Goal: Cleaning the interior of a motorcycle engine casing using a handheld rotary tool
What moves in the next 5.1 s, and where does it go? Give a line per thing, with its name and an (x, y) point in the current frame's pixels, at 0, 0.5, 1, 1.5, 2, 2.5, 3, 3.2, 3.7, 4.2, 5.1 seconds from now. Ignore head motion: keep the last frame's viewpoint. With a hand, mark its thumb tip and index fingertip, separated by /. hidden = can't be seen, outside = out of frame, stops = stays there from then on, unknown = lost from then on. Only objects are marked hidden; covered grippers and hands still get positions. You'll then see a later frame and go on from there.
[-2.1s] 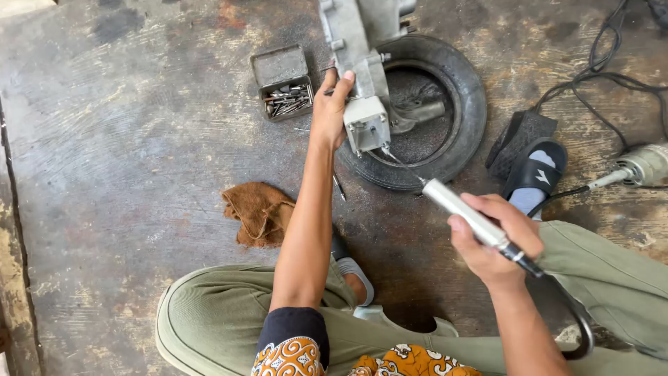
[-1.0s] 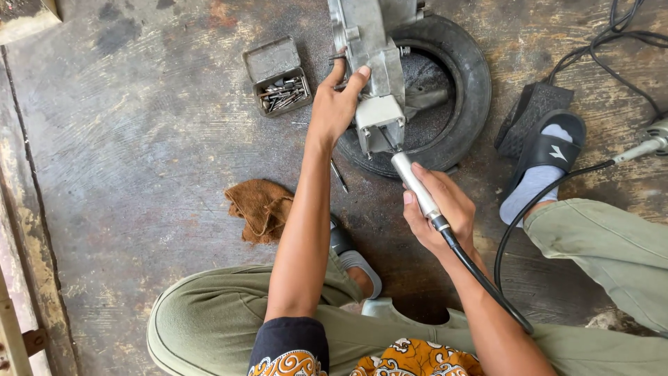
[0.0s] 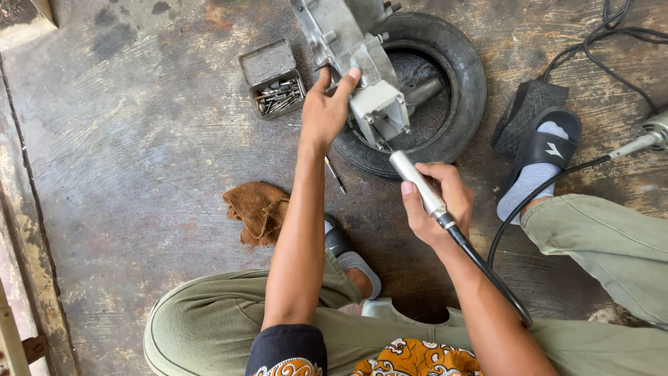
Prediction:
gray metal engine casing: (358, 54) (326, 41) (321, 53) (331, 42) (338, 41) (345, 51) (362, 62) (362, 64) stops
silver rotary tool handpiece with black flexible shaft: (417, 185) (453, 179) (464, 181) (489, 183) (444, 224) (438, 223) (422, 212) (416, 211) (408, 206) stops
left hand: (355, 75)/(323, 75) (331, 70)/(316, 70) (329, 66)/(313, 72) (340, 58)/(318, 50) (332, 59)/(320, 46) (351, 56)/(332, 56) (362, 60)/(343, 58) (362, 60)/(345, 61) stops
right hand: (406, 184)/(423, 168) (446, 177)/(453, 157) (463, 178)/(461, 152) (487, 178)/(486, 153) (431, 224)/(434, 197) (425, 221)/(433, 196) (410, 215)/(418, 187) (405, 214)/(413, 184) (396, 209)/(404, 180) stops

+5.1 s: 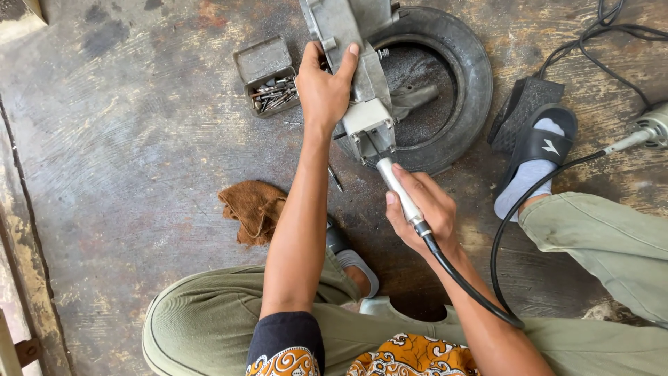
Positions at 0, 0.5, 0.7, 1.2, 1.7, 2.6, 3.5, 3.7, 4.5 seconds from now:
left hand: (352, 49)/(337, 53) (353, 50)/(338, 54) (353, 50)/(338, 55) (354, 50)/(337, 53) (354, 48)/(337, 52) (358, 52)/(339, 51) (358, 54)/(319, 37) stops

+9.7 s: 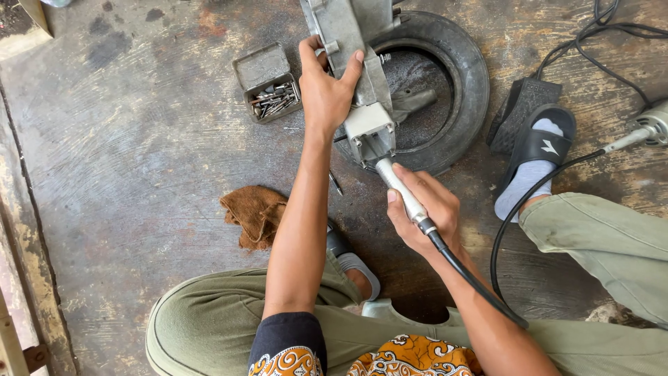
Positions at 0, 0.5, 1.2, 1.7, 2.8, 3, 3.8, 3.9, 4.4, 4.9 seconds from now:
silver rotary tool handpiece with black flexible shaft: (402, 190) (401, 190) (398, 192) (406, 188) (399, 188) (401, 184) (399, 184) (400, 184) (404, 179) (400, 176)

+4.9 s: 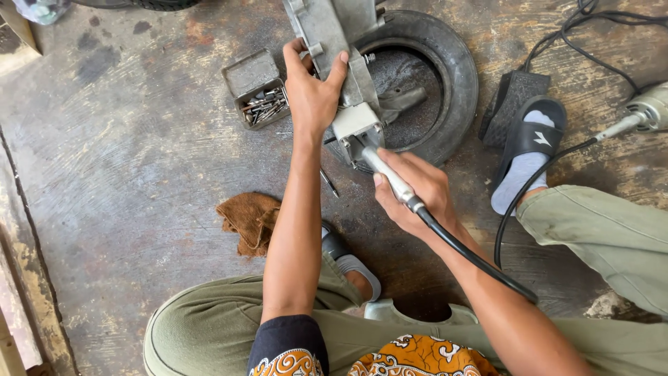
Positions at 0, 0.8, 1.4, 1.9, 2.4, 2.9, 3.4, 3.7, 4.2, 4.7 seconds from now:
silver rotary tool handpiece with black flexible shaft: (388, 174) (391, 181) (391, 180) (390, 180) (387, 177) (385, 173) (387, 177) (389, 178) (389, 189) (389, 188)
right hand: (379, 181)/(380, 151) (377, 188)/(381, 159) (380, 185)/(383, 156) (379, 185)/(381, 156) (377, 181)/(379, 153) (376, 178)/(377, 151) (377, 184)/(379, 155) (379, 185)/(381, 155) (378, 194)/(382, 166) (378, 192)/(384, 164)

